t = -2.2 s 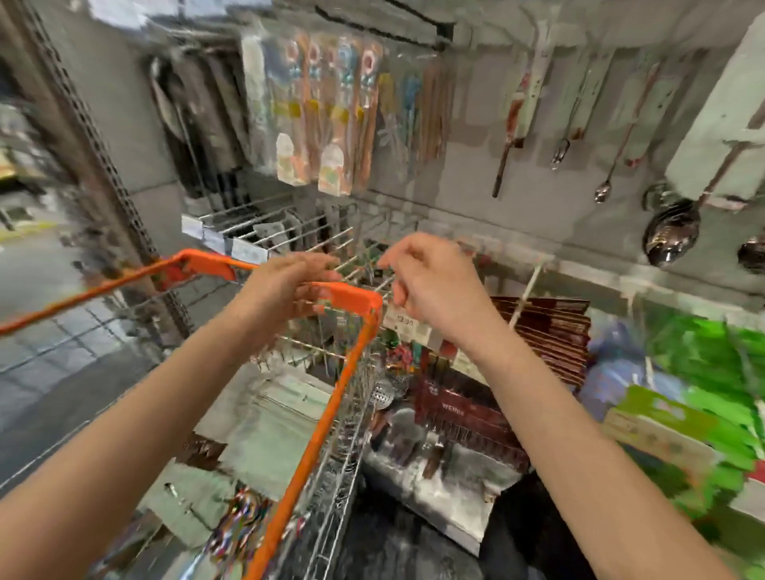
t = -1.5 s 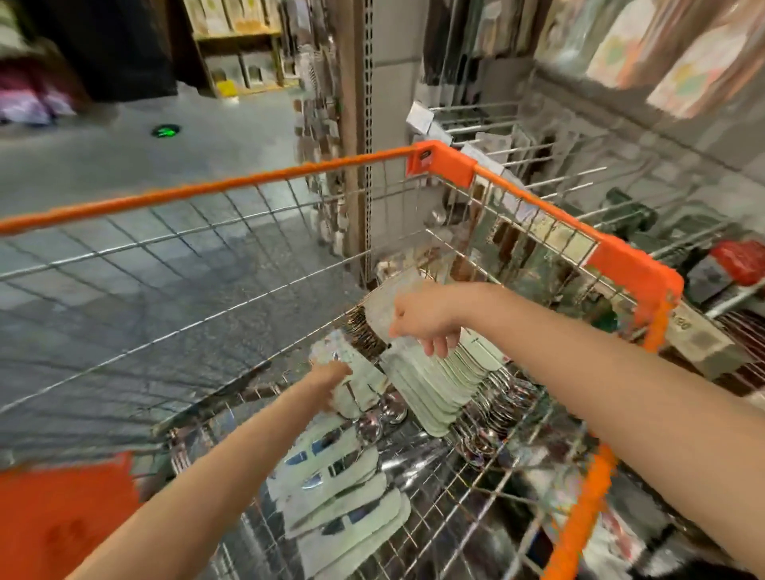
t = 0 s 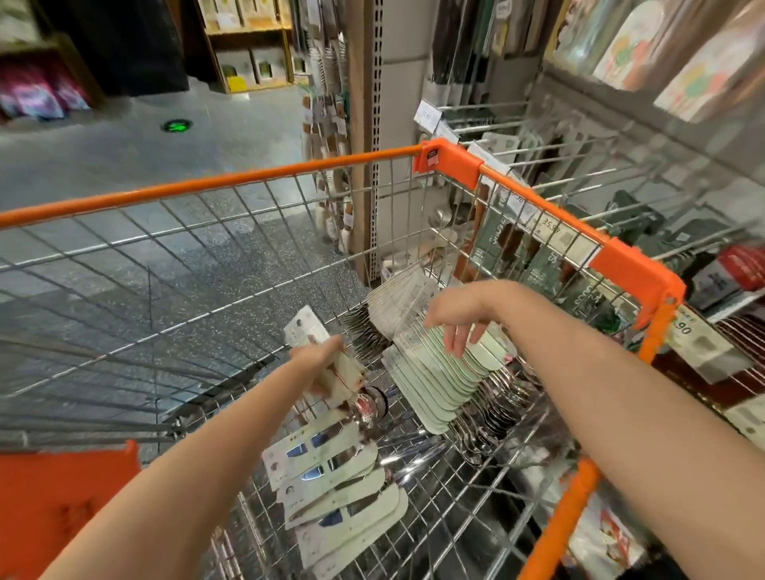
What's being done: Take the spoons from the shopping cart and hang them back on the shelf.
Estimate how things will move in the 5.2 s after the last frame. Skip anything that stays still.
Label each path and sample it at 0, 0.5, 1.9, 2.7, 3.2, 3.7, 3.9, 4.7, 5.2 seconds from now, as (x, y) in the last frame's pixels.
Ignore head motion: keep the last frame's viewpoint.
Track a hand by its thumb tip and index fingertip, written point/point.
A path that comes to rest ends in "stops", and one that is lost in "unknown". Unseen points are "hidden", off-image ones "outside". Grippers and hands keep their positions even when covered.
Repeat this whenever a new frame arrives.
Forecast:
round soup spoon on pale green card: (332, 365) (453, 246) outside hidden hidden hidden hidden hidden hidden
round soup spoon on pale green card: (330, 368) (444, 251) outside outside outside outside outside outside hidden
round soup spoon on pale green card: (327, 372) (440, 257) outside outside outside outside outside outside outside
left hand: (349, 344)/(337, 368) (440, 215)/(452, 236) outside outside outside outside outside outside outside
right hand: (422, 318)/(428, 315) (535, 235)/(523, 234) outside unknown

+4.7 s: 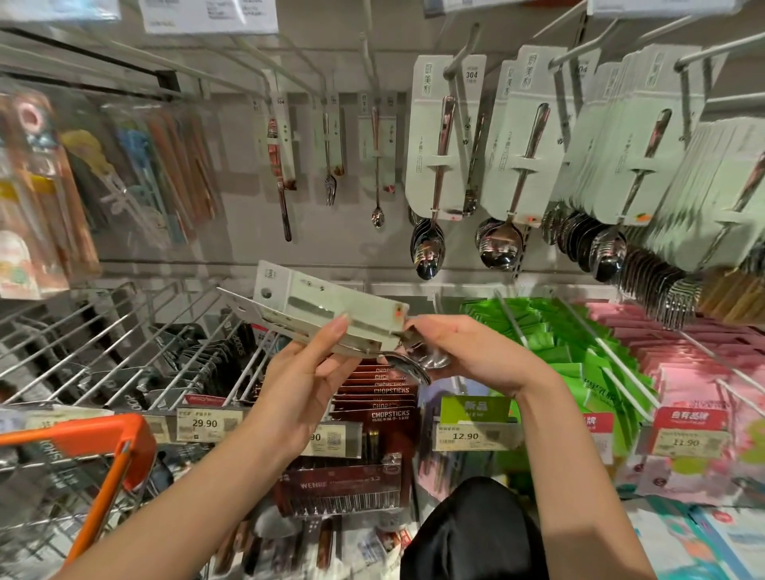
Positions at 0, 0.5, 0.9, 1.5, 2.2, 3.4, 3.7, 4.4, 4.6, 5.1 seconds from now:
round soup spoon on pale green card: (344, 316) (547, 173) (607, 158) (521, 161) (521, 161) hidden hidden hidden hidden hidden
round soup spoon on pale green card: (313, 337) (315, 333) (316, 333) (311, 333) (352, 262) (522, 164) (522, 164) hidden hidden hidden
left hand: (343, 320)/(349, 317) (344, 322)/(347, 322) (345, 325)/(345, 323) (344, 323)/(349, 324) (340, 316)/(331, 296) (338, 335)/(349, 340) (336, 363)/(339, 368) outside outside outside
right hand: (409, 321)/(384, 336) (566, 257)/(539, 255) (593, 244)/(573, 243) (476, 273)/(459, 292) (402, 300)/(386, 328) (484, 280)/(476, 297) (401, 305)/(393, 326) outside outside (67, 553)/(101, 541)

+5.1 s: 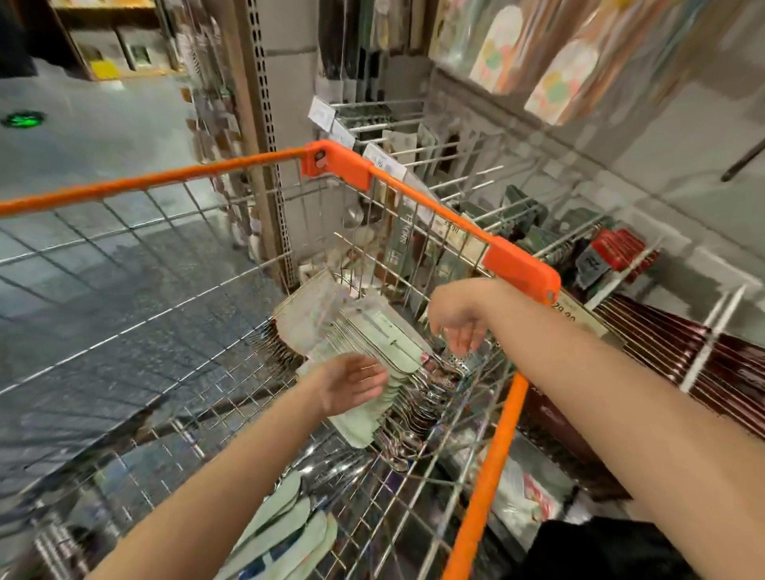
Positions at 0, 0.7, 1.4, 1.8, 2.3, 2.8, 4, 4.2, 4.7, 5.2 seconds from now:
slim small spoon on pale green card: hidden hidden hidden hidden hidden (385, 336) (387, 333) (377, 320) (369, 185) (710, 49)
slim small spoon on pale green card: hidden hidden hidden hidden hidden hidden (385, 336) (374, 323) (364, 191) (698, 57)
slim small spoon on pale green card: hidden hidden hidden hidden hidden hidden (384, 338) (373, 326) (362, 194) (692, 61)
slim small spoon on pale green card: hidden hidden hidden hidden hidden hidden (383, 341) (372, 328) (361, 199) (685, 65)
left hand: (363, 361)/(382, 368) (379, 354)/(382, 356) (401, 346)/(394, 335) (382, 345)/(387, 341) (383, 347)/(370, 336) (380, 345)/(371, 332) (383, 337)/(384, 347) (367, 321)/(369, 342) (348, 187)/(356, 237) (661, 67)/(685, 111)
right hand: (436, 323)/(442, 330) (444, 313)/(437, 307) (439, 314)/(440, 309) (440, 313)/(434, 306) (437, 312)/(432, 306) (436, 309)/(432, 305) (450, 315)/(446, 298) (440, 314)/(439, 305) (408, 254)/(414, 249) (715, 161)/(701, 207)

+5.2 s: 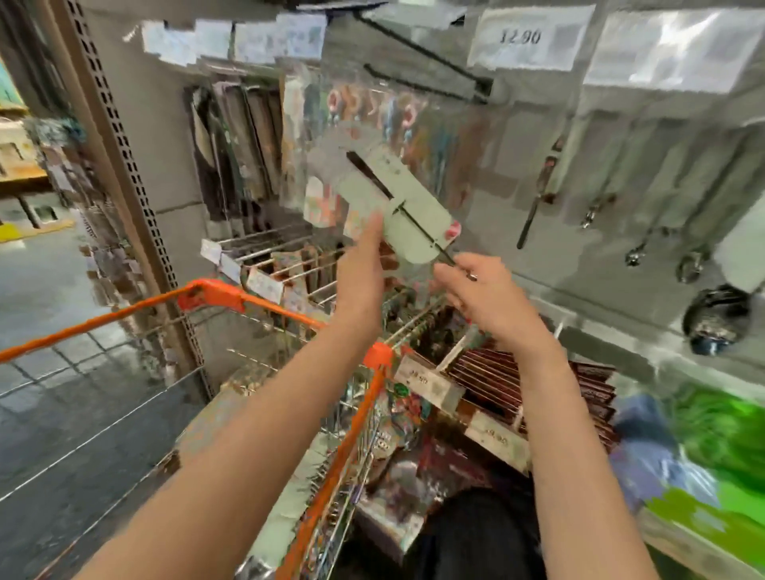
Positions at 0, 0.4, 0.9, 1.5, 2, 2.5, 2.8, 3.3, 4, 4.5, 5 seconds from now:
slim small spoon on pale green card: (397, 206) (507, 238) (519, 268) (642, 267) (747, 229) (721, 229) (720, 232) (720, 232) (720, 232) (720, 232) hidden
slim small spoon on pale green card: (394, 209) (501, 240) (512, 268) (515, 267) (537, 262) (523, 258) (527, 258) (569, 275) (570, 290) (575, 281) (761, 251)
slim small spoon on pale green card: (392, 212) (496, 242) (508, 268) (508, 267) (531, 259) (517, 257) (521, 257) (556, 262) (560, 281) (536, 260) (548, 272)
slim small spoon on pale green card: (390, 214) (490, 244) (504, 269) (491, 261) (484, 247) (470, 248) (472, 249) (497, 256) (505, 266) (486, 252) (489, 257)
left hand: (379, 216)/(405, 236) (528, 292)/(543, 289) (528, 320)/(538, 311) (520, 327)/(533, 331) (510, 312)/(527, 329) (503, 306)/(528, 328) (508, 309)/(528, 321) (532, 327)/(541, 324) (534, 332)/(536, 331) (527, 317)/(526, 331) (513, 315)/(521, 318)
right hand: (432, 262)/(432, 291) (513, 306)/(496, 320) (526, 350)/(503, 352) (588, 345)/(558, 368) (651, 315)/(620, 350) (650, 307)/(602, 320) (619, 319)/(582, 340) (564, 323)/(541, 343) (560, 330)/(556, 364) (566, 329)/(540, 345) (715, 328)/(697, 351)

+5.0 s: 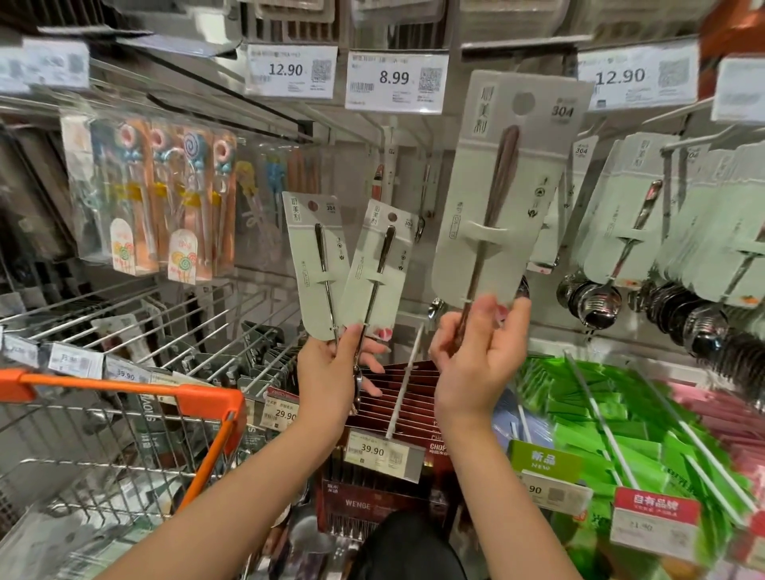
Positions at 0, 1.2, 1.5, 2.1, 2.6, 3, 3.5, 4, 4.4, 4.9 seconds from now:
slim small spoon on pale green card: (490, 225) (474, 219) hidden hidden hidden hidden hidden hidden hidden hidden
slim small spoon on pale green card: (375, 277) (387, 279) (452, 245) (485, 225) (478, 222) (473, 214) (466, 216) (473, 216) hidden hidden
slim small spoon on pale green card: (322, 273) (332, 274) (323, 270) (330, 273) (328, 271) (330, 272) (335, 273) (345, 273) (480, 237) (492, 221)
left hand: (354, 323)/(365, 325) (342, 315)/(375, 345) (330, 311)/(361, 330) (336, 314)/(364, 337) (335, 312)/(361, 334) (336, 313)/(364, 336) (343, 315)/(370, 334) (329, 309)/(361, 319) (320, 309)/(361, 305) (317, 309)/(354, 307)
right hand: (482, 291)/(475, 312) (378, 330)/(369, 348) (459, 303)/(447, 317) (475, 284)/(464, 296) (474, 283)/(461, 299) (475, 275)/(464, 293) (438, 294)/(435, 301) (338, 358)/(337, 379) (430, 315)/(412, 322) (453, 298)/(438, 311)

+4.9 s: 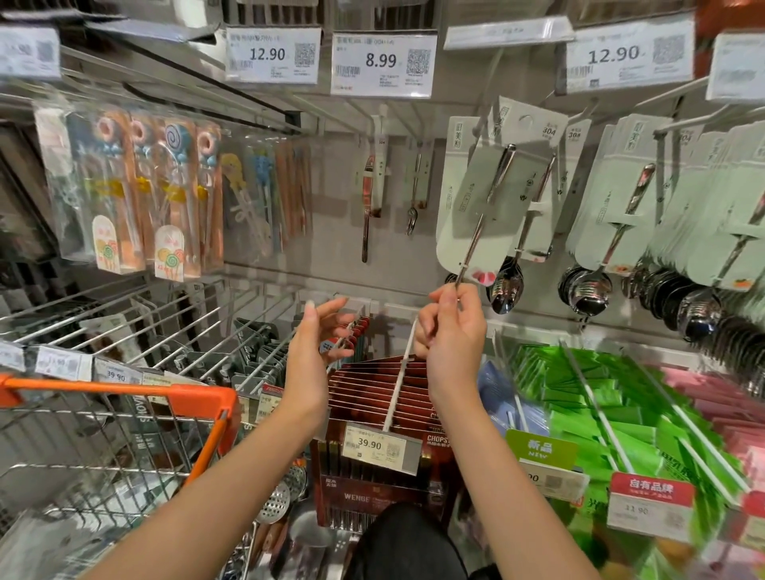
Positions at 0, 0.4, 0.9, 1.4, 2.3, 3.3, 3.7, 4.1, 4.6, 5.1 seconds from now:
slim small spoon on pale green card: (485, 209) (485, 197) (473, 196) (464, 205) (465, 206) hidden hidden hidden hidden hidden
left hand: (309, 304)/(347, 300) (311, 306)/(348, 302) (310, 304)/(345, 300) (318, 306)/(347, 301) (319, 305)/(325, 292) outside outside outside outside outside
right hand: (447, 289)/(432, 302) (447, 284)/(433, 298) (440, 282)/(424, 296) (440, 290)/(425, 304) (387, 340)/(384, 341) (120, 506)/(134, 494) (125, 497)/(130, 480) (106, 506)/(116, 482) (106, 508)/(124, 488) (100, 509)/(108, 485)

